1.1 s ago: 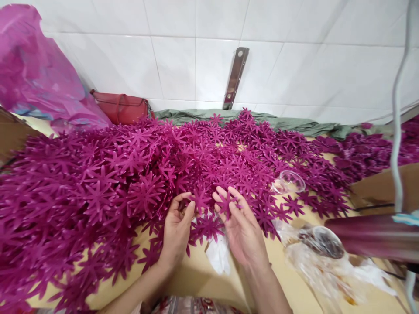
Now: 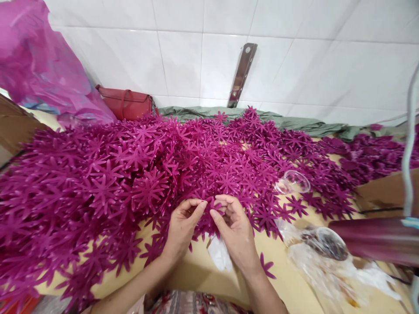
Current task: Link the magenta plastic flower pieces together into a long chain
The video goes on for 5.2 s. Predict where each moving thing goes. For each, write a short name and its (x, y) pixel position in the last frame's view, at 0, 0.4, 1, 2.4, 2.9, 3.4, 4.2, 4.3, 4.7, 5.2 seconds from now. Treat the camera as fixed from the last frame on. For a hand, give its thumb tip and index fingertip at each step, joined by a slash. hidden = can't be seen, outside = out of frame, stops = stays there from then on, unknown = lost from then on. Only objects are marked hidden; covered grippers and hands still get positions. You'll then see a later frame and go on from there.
magenta plastic flower piece: (209, 206) (209, 208) (211, 207) (211, 208) (210, 208) (210, 207) (209, 206) (210, 207) (211, 206) (217, 208)
right hand: (214, 209)/(216, 199) (214, 211)/(211, 209) (216, 209)/(214, 206) (217, 210)/(212, 206) (217, 210)/(210, 204) (217, 210)/(211, 199) (216, 210)/(211, 203) (216, 211)/(210, 209) (224, 207)/(225, 202) (229, 204)/(229, 205)

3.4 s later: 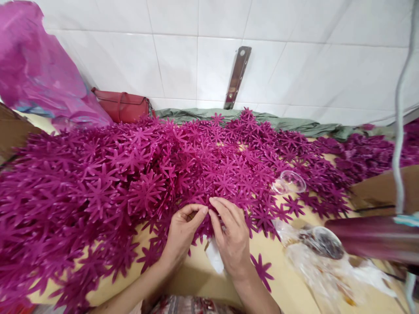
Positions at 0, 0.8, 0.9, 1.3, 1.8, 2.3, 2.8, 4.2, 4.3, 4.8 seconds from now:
magenta plastic flower piece: (208, 209) (207, 208) (207, 209) (209, 207) (215, 210) (215, 209) (220, 211) (209, 207) stops
left hand: (207, 208)/(207, 210) (206, 208)/(206, 210) (206, 208)/(205, 210) (201, 204)/(202, 204) (209, 210)/(209, 207) (210, 211)/(210, 208) (216, 215)/(214, 213) (210, 210)/(209, 207) stops
right hand: (215, 211)/(209, 200) (214, 212)/(208, 205) (213, 213)/(207, 211) (222, 208)/(222, 204) (226, 205)/(226, 206) (225, 205)/(225, 205) (229, 204)/(229, 204) (216, 211)/(209, 205) stops

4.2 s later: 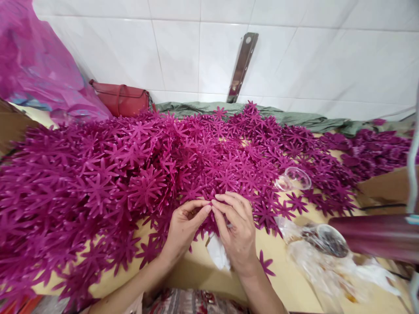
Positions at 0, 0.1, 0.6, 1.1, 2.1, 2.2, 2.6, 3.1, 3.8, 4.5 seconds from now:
left hand: (212, 207)/(211, 204) (212, 207)/(211, 204) (210, 207)/(210, 204) (205, 203)/(205, 201) (205, 210)/(208, 208) (206, 210)/(209, 209) (209, 211)/(211, 211) (206, 211)/(208, 211) (206, 210)/(208, 211) (196, 201)/(197, 193)
right hand: (218, 207)/(211, 202) (217, 207)/(211, 202) (216, 209)/(210, 204) (212, 213)/(203, 201) (214, 211)/(211, 210) (214, 211)/(211, 209) (218, 210)/(213, 212) (215, 210)/(211, 210) (223, 203)/(221, 206) (237, 199)/(237, 186)

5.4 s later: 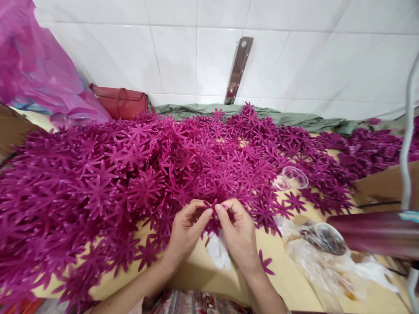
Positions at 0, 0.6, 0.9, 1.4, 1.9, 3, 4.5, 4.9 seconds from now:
left hand: (210, 211)/(210, 210) (208, 220)/(209, 226) (208, 215)/(211, 217) (205, 206)/(206, 201) (208, 206)/(202, 211) (182, 191)/(185, 197) (199, 178)/(200, 183) (207, 189)/(203, 195)
right hand: (218, 205)/(218, 214) (184, 205)/(188, 186) (197, 187)/(187, 187) (267, 190)/(258, 183) (254, 215)/(246, 205) (213, 221)/(211, 222) (212, 193)/(208, 185) (208, 195)/(208, 180)

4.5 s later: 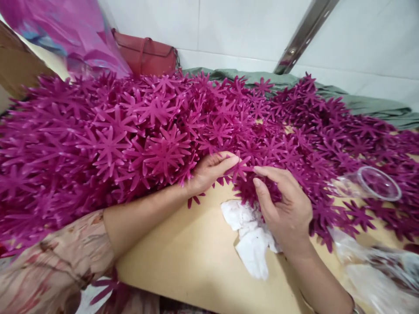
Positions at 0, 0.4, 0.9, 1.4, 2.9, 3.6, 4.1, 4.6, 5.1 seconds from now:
magenta plastic flower piece: (241, 169) (248, 175) (252, 175) (253, 179) (254, 182) (275, 173) (277, 170) (260, 174) (253, 177)
magenta plastic flower piece: (240, 170) (247, 176) (251, 177) (252, 180) (252, 184) (242, 175) hidden hidden hidden
left hand: (241, 158)/(238, 166) (252, 174)/(242, 181) (251, 175)/(247, 174) (254, 181)/(249, 175) (250, 181)/(253, 182) (237, 155)/(234, 161) (242, 168)/(238, 158) (247, 174)/(249, 165) (249, 177)/(251, 178)
right hand: (256, 182)/(255, 170) (250, 182)/(258, 163) (260, 178)/(262, 168) (262, 177)/(261, 181) (250, 184)/(255, 191) (289, 169)/(286, 176) (273, 170)/(281, 170) (260, 176)/(264, 174) (257, 181)/(258, 180)

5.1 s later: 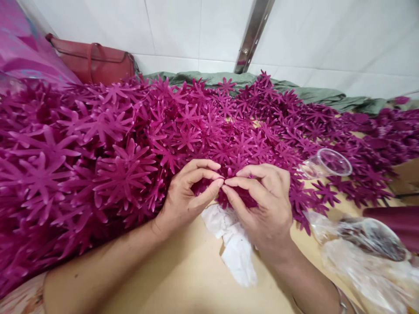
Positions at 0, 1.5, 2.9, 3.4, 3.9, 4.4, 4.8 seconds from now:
left hand: (220, 180)/(223, 181) (222, 186)/(226, 184) (222, 179)/(224, 177) (222, 178)/(224, 173) (221, 178)/(219, 179) (222, 186)/(230, 184) (223, 187)/(230, 187)
right hand: (229, 183)/(229, 183) (231, 185)/(229, 186) (230, 180)/(230, 174) (234, 178)/(234, 175) (233, 181)/(233, 178) (230, 183)/(228, 182) (232, 185)/(227, 185)

